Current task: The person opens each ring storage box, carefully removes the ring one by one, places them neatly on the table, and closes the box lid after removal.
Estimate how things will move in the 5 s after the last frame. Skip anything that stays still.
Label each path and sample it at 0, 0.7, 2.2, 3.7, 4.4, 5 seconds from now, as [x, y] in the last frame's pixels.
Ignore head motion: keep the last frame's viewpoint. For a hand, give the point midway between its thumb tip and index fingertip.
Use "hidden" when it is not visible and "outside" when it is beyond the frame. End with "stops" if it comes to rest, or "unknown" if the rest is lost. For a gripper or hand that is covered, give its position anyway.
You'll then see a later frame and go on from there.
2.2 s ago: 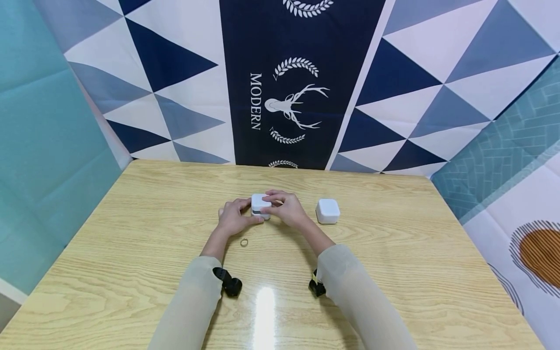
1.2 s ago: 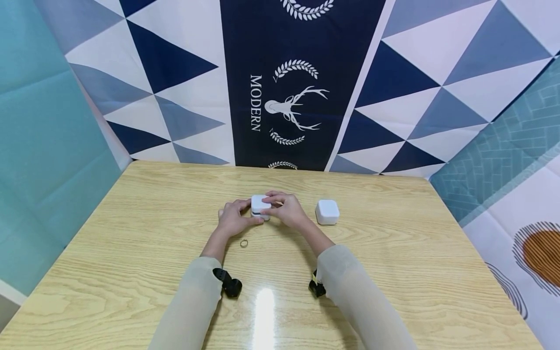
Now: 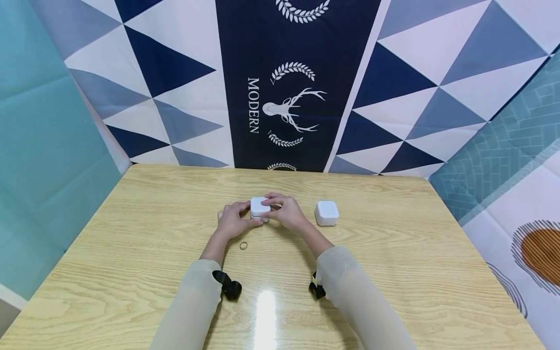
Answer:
left hand: [266, 210] [267, 210] [266, 208] [270, 206] [303, 210] [319, 211]
right hand: [271, 210] [271, 211] [280, 203] [300, 198] [323, 190] [339, 194]

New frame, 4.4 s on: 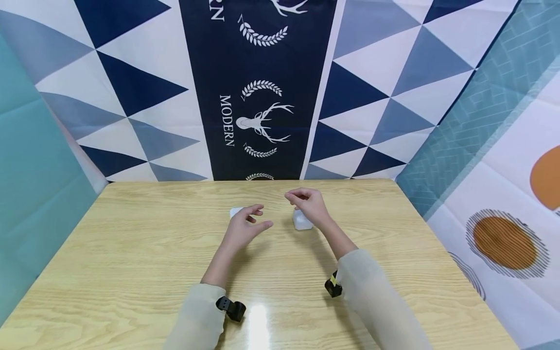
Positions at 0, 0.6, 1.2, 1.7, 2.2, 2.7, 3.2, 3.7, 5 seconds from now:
left hand: [277, 214] [292, 214] [299, 217] [303, 219] [305, 220] stops
right hand: [295, 194] [310, 197] [317, 202] [317, 208] [316, 212] [314, 213] [312, 215] stops

